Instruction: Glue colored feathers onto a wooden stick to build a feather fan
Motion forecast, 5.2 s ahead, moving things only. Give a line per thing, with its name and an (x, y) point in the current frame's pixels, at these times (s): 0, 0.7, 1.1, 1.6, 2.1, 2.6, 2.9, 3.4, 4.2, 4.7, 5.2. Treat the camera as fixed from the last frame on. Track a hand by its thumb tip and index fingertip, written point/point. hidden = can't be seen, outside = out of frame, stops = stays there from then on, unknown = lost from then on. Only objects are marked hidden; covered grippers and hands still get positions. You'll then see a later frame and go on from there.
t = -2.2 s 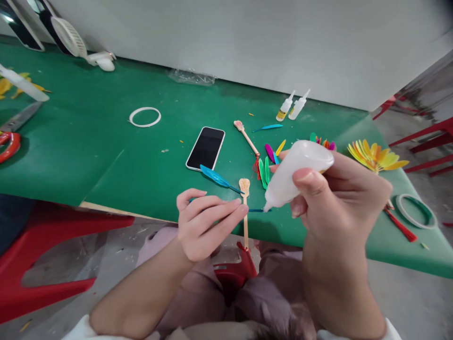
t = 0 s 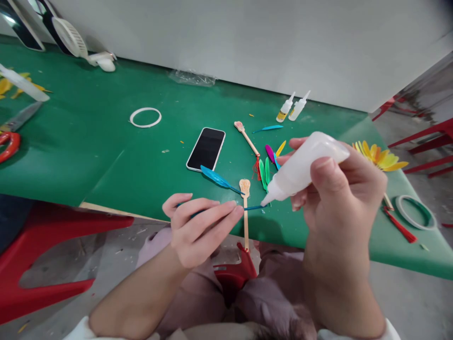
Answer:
translucent white glue bottle: (306, 165) (301, 171) (288, 161) (283, 163) (280, 164) (273, 164) (270, 165) (271, 164) (408, 125) (322, 169) (299, 172)
blue feather: (224, 208) (224, 207) (224, 206) (224, 207) (224, 205) (223, 199) (223, 198) (223, 198) (227, 183) (238, 199) (244, 197)
left hand: (227, 211)/(241, 213) (227, 206)/(241, 209) (225, 207)/(232, 211) (227, 205)/(240, 212) (226, 202)/(239, 205) (228, 198)/(238, 198) (229, 197)/(239, 197) (229, 197)/(239, 196) (229, 186)/(229, 181) (239, 190)/(232, 189) (234, 187)/(230, 188)
right hand: (313, 161)/(297, 152) (297, 179)/(295, 153) (307, 143)/(284, 142) (303, 135)/(276, 144) (301, 133)/(272, 144) (295, 134)/(261, 144) (290, 134)/(258, 146) (292, 133)/(258, 147) (405, 156)/(393, 142) (308, 176)/(319, 163) unknown

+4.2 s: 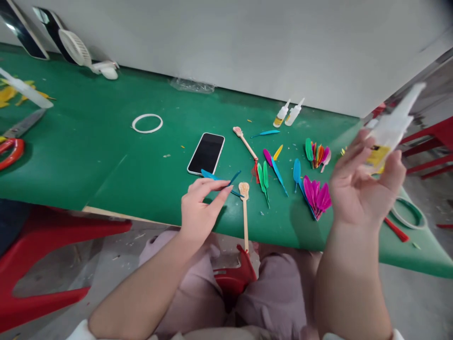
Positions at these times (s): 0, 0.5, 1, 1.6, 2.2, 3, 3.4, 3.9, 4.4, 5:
translucent white glue bottle: (389, 132) (316, 171) (295, 175) stops
blue feather: (227, 186) (238, 201) (243, 199) (293, 188) (268, 185) stops
left hand: (229, 189)/(229, 184) (238, 192)/(233, 192) (234, 190)/(230, 191) (264, 231)/(267, 221) (253, 248)/(255, 223) (252, 246)/(254, 223) (253, 247)/(254, 223) (252, 247)/(254, 224) (246, 227)/(245, 210) (244, 220)/(244, 203)
right hand: (388, 159)/(378, 147) (303, 179)/(313, 167) unknown

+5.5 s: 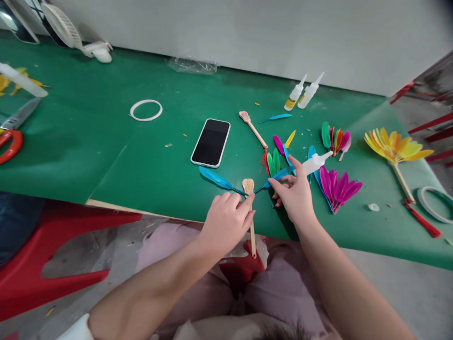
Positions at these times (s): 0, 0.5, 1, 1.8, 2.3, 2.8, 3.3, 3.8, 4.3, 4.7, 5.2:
left hand: (253, 212)/(254, 196) (243, 204)/(247, 196) (250, 212)/(255, 200) (250, 212)/(255, 201) (250, 212)/(255, 201) (250, 212)/(255, 201) (246, 214)/(255, 204) (259, 224)/(253, 226) (243, 200)/(249, 193) (242, 192)/(250, 190) (241, 190)/(246, 192)
right hand: (272, 178)/(289, 156) (265, 192)/(258, 190) (266, 193)/(255, 192) (264, 191)/(255, 194) (264, 192)/(255, 195) (264, 192)/(254, 190) (289, 183)/(287, 184) (287, 191)/(291, 199) (261, 201)/(256, 199) (252, 209)/(250, 204) (254, 208)/(250, 204)

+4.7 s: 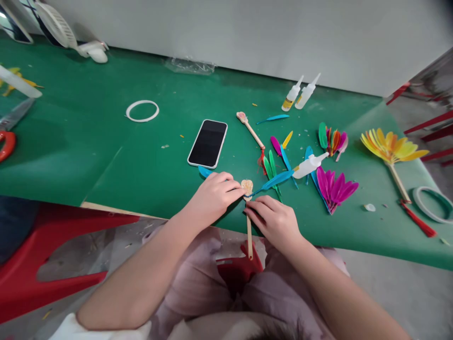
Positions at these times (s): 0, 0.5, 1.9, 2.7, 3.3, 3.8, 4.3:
right hand: (249, 211)/(246, 205) (250, 210)/(247, 206) (263, 195)/(255, 192) (262, 191)/(255, 193) stops

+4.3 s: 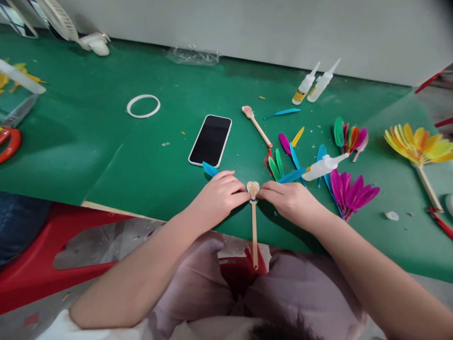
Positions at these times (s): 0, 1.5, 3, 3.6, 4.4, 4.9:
left hand: (243, 194)/(250, 198) (240, 192)/(247, 195) (244, 197)/(244, 200) (246, 197)/(244, 201) (244, 195)/(245, 199) (231, 193)/(242, 188)
right hand: (269, 194)/(260, 197) (273, 196)/(263, 197) (268, 196)/(260, 195) (268, 196)/(260, 196) (268, 197)/(260, 196) (286, 198)/(272, 193)

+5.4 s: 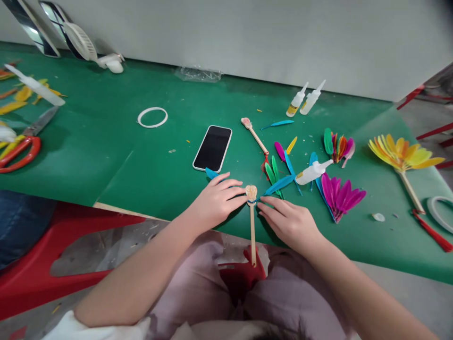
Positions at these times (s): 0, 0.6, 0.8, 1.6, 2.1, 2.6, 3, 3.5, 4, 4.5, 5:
blue feather: (290, 166) (290, 166) (291, 168) (301, 152) (235, 178) (229, 180) (229, 182) (229, 182) (226, 182) (228, 183) (230, 181)
left hand: (240, 199)/(249, 198) (239, 197)/(253, 195) (242, 199)/(257, 198) (254, 195)/(257, 189) (225, 166)/(223, 156) (221, 167)/(219, 151) (220, 167)/(218, 153) (219, 169)/(219, 155) (195, 154)/(198, 146) (217, 169)/(215, 152) (221, 167)/(217, 148)
right hand: (267, 214)/(259, 206) (296, 197)/(298, 194) (300, 194)/(304, 195) (315, 192)/(314, 194) (263, 204)/(262, 206) (258, 200)/(254, 201) (257, 205)/(251, 202) (254, 208)/(249, 204) (253, 211)/(248, 205) (253, 212)/(248, 204) (252, 218)/(250, 215)

